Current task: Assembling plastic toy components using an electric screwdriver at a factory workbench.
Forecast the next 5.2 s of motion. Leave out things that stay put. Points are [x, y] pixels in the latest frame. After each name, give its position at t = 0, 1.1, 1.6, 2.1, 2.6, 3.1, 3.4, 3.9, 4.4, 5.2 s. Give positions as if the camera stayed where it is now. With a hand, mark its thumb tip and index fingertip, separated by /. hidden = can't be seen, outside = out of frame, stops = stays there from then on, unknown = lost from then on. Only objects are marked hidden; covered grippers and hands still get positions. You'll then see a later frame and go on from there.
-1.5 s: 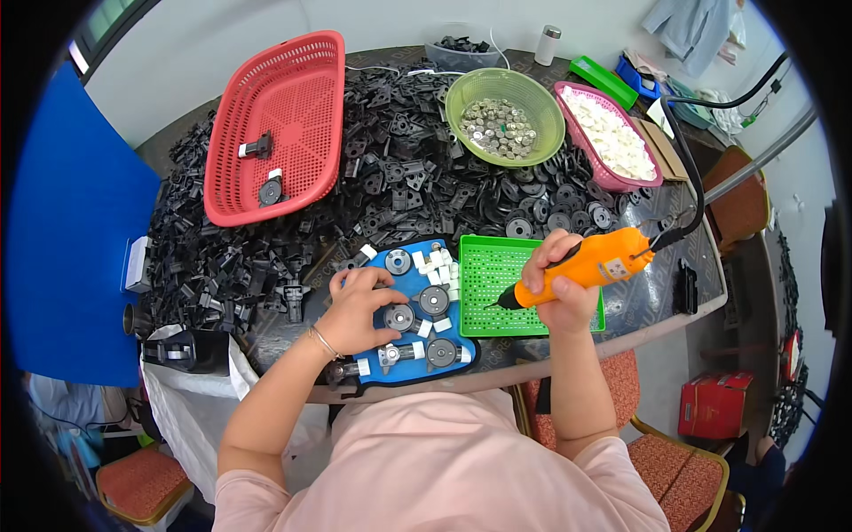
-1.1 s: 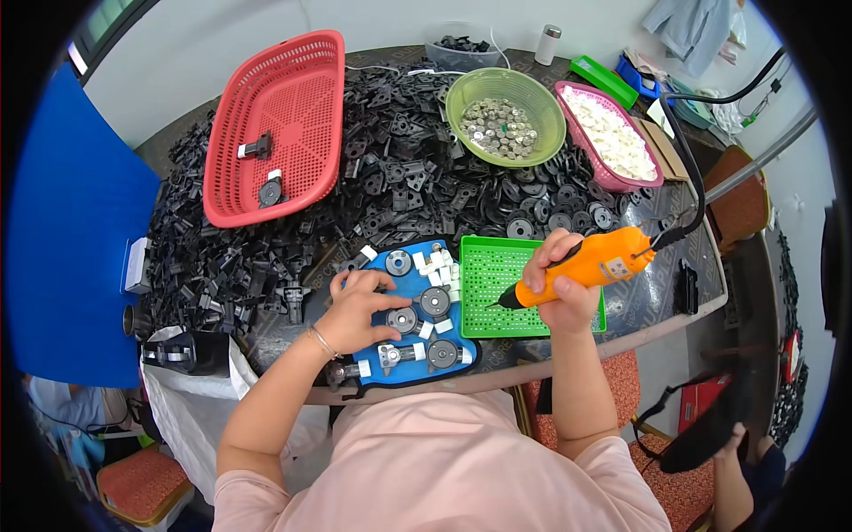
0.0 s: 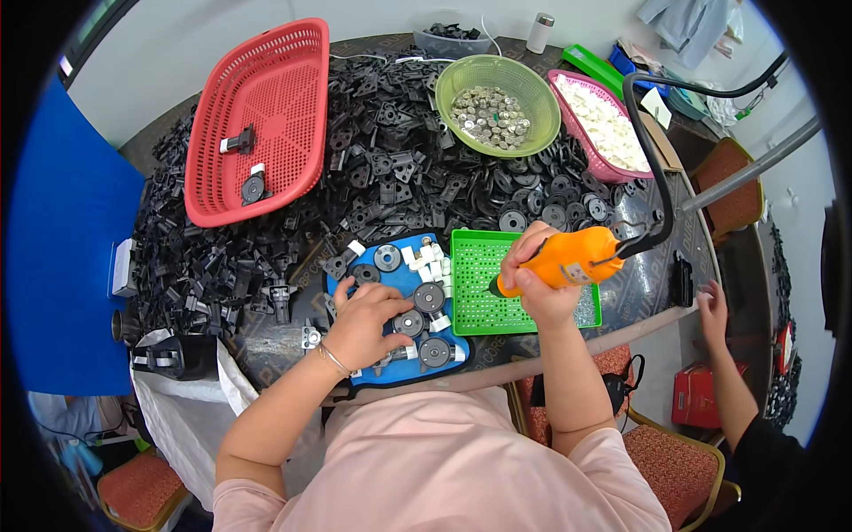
orange electric screwdriver: [564, 262] [499, 291] [514, 282] [553, 264] [555, 265] [467, 274] [455, 282] [567, 263] [555, 272] [484, 300]
right hand: [513, 272]/[524, 254] [428, 320]/[434, 295] [441, 330]/[443, 299] [501, 289]/[505, 263] [504, 289]/[507, 265] [403, 313]/[409, 287] [396, 322]/[399, 303] [526, 294]/[523, 266] [507, 302]/[507, 275] [416, 338]/[417, 309]

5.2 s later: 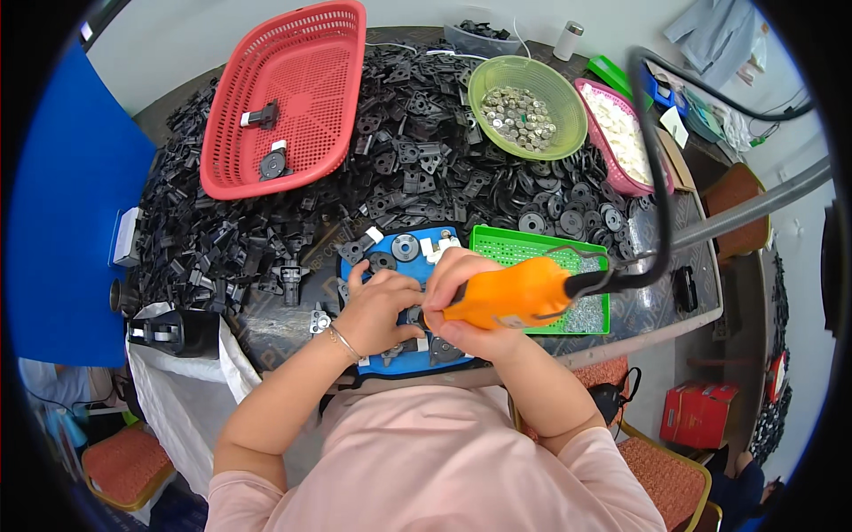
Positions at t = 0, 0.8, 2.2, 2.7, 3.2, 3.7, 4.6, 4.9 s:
orange electric screwdriver: [509, 297] [487, 297] [588, 266] [614, 274] [604, 275] [606, 279] [596, 281] [594, 281]
black round plastic disc: [405, 247] [405, 247] [405, 247] [402, 266] [399, 284] [393, 273] [386, 335] [386, 335]
left hand: [413, 334]/[424, 302] [415, 333]/[422, 305] [384, 366]/[378, 317] [410, 258]/[409, 234] [386, 300]/[394, 291] [392, 293]/[393, 264] [387, 358]/[386, 322] [387, 357]/[389, 322]
right hand: [437, 330]/[441, 300] [422, 332]/[423, 305] [544, 273]/[552, 253] [588, 280]/[591, 250] [582, 283]/[582, 251] [584, 286]/[582, 256] [570, 292]/[568, 259] [566, 294]/[564, 259]

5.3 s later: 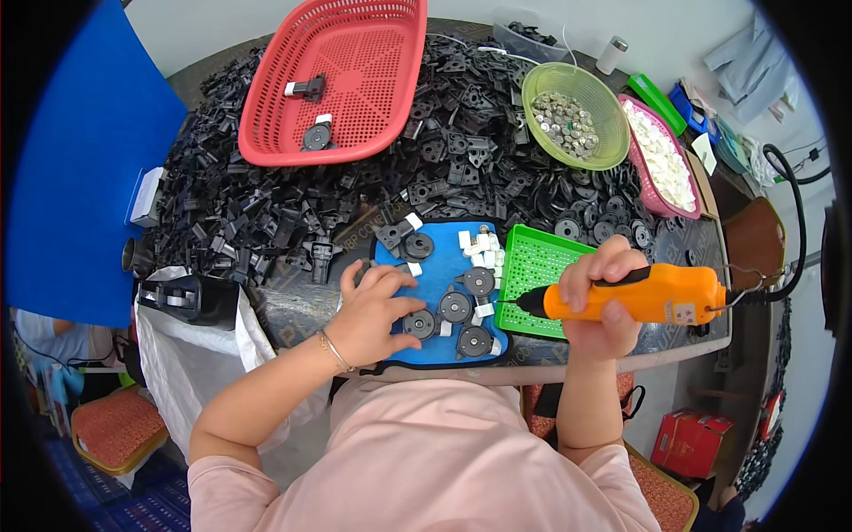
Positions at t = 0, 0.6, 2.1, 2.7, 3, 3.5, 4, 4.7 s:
orange electric screwdriver: [636, 295] [504, 318] [649, 253] [626, 257] [623, 255] [641, 276] [520, 311] [618, 270]
black round plastic disc: [419, 323] [414, 324] [424, 346] [444, 307] [443, 309] [446, 308] [438, 315] [446, 309]
left hand: [411, 348]/[420, 312] [415, 343]/[418, 311] [423, 367]/[427, 332] [445, 333]/[443, 292] [442, 335]/[443, 291] [440, 338]/[444, 293] [445, 329]/[443, 300] [441, 338]/[446, 293]
right hand: [614, 309]/[611, 270] [417, 337]/[420, 313] [616, 243]/[632, 220] [587, 242]/[603, 233] [587, 239]/[602, 231] [608, 270]/[615, 245] [441, 324]/[459, 303] [564, 279]/[577, 257]

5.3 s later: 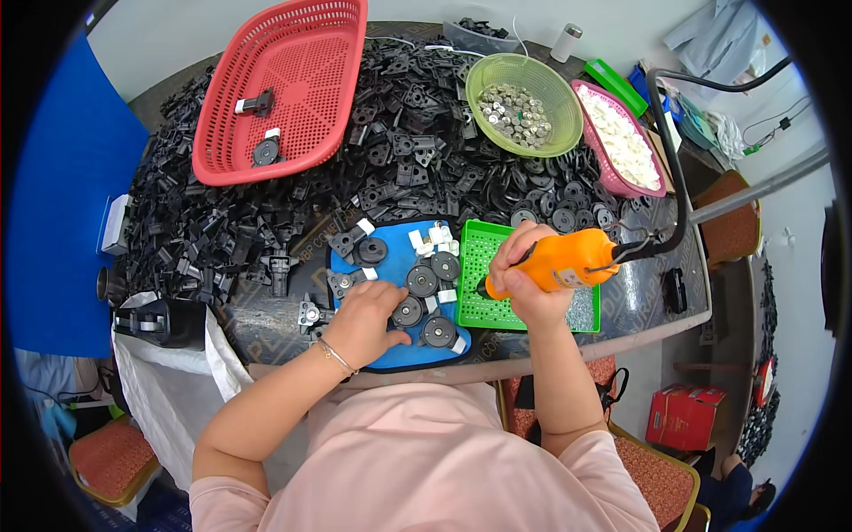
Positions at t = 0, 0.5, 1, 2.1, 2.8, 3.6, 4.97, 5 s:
orange electric screwdriver: [556, 263] [539, 288] [493, 280] [605, 259] [603, 260] [600, 264] [597, 261] [594, 262]
black round plastic disc: [373, 250] [373, 250] [373, 250] [373, 250] [388, 241] [375, 259] [365, 298] [365, 298]
black plastic base with white tip: [346, 282] [346, 282] [346, 282] [371, 300] stops
left hand: [405, 341]/[403, 294] [406, 340]/[406, 295] [406, 339]/[406, 295] [368, 319]/[363, 282] [387, 258]/[389, 241] [372, 288]/[369, 249] [375, 323]/[362, 284] [374, 324]/[361, 284]
right hand: [501, 275]/[514, 254] [460, 312]/[474, 277] [416, 307]/[431, 281] [578, 262]/[578, 241] [575, 265]/[576, 243] [572, 270]/[574, 247] [563, 265]/[567, 244] [558, 265]/[564, 244]

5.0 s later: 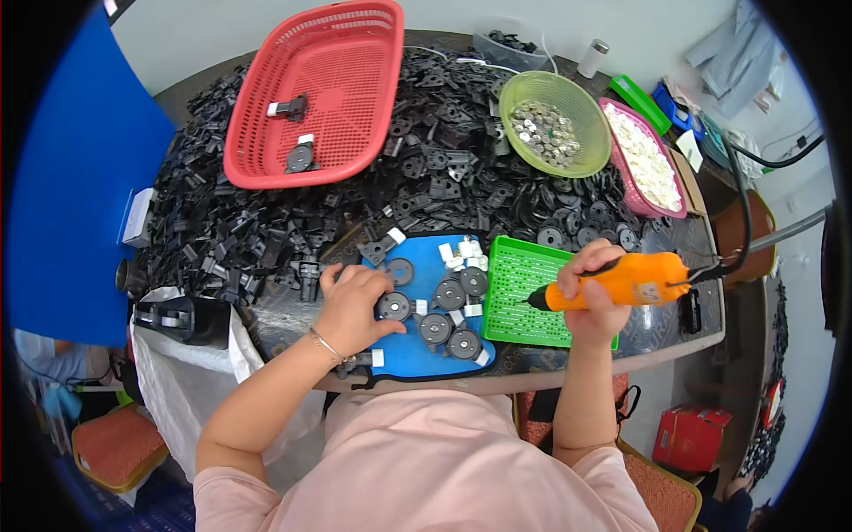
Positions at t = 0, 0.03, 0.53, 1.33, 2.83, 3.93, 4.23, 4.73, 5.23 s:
orange electric screwdriver: [620, 283] [617, 284] [602, 283] [556, 305] [590, 264] [484, 277] [474, 286] [596, 248] [585, 244]
black round plastic disc: [393, 307] [392, 307] [413, 314] [414, 315] [417, 314] [413, 315] [408, 315] [415, 313] [416, 313]
left hand: [400, 332]/[390, 293] [399, 332]/[389, 293] [412, 339]/[408, 301] [416, 340]/[419, 301] [416, 340]/[417, 299] [417, 335]/[424, 301] [421, 334]/[432, 295] [414, 341]/[419, 301] [415, 341]/[417, 301]
right hand: [589, 286]/[592, 265] [583, 285]/[590, 265] [552, 280]/[567, 265] [490, 323]/[499, 290] [541, 269]/[550, 250] [410, 301]/[421, 282] [404, 309]/[414, 293] [543, 255]/[553, 235] [541, 246]/[551, 228]

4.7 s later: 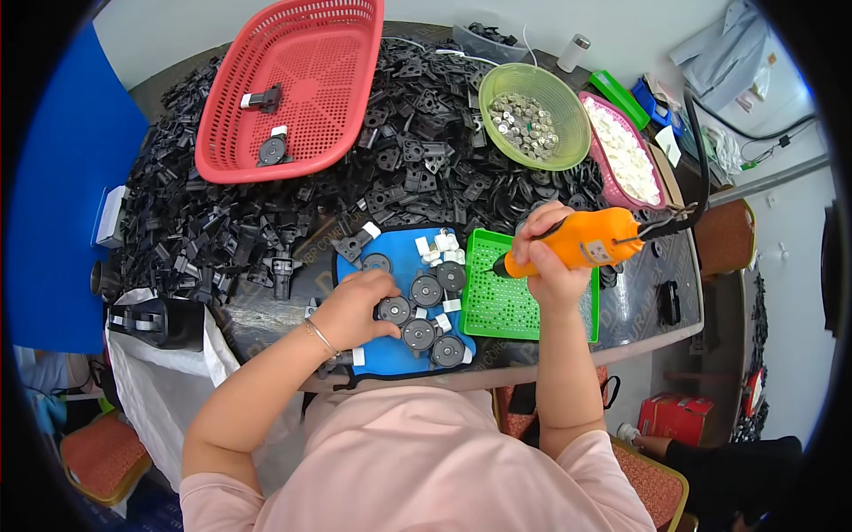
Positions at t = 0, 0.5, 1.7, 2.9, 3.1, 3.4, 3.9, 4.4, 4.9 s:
orange electric screwdriver: [578, 242] [567, 238] [485, 291] [482, 289] [479, 291] [489, 301] [484, 301] stops
left hand: [392, 338]/[396, 297] [393, 338]/[394, 296] [398, 333]/[399, 298] [387, 333]/[389, 298] [381, 330]/[384, 310] [381, 327]/[382, 317] [381, 326]/[385, 311] [382, 325]/[399, 293] [381, 327]/[399, 296]
right hand: [523, 250]/[534, 229] [521, 240]/[531, 222] [400, 318]/[411, 289] [402, 317]/[408, 291] [399, 320]/[407, 291] [408, 323]/[415, 297] [402, 324]/[410, 298] stops

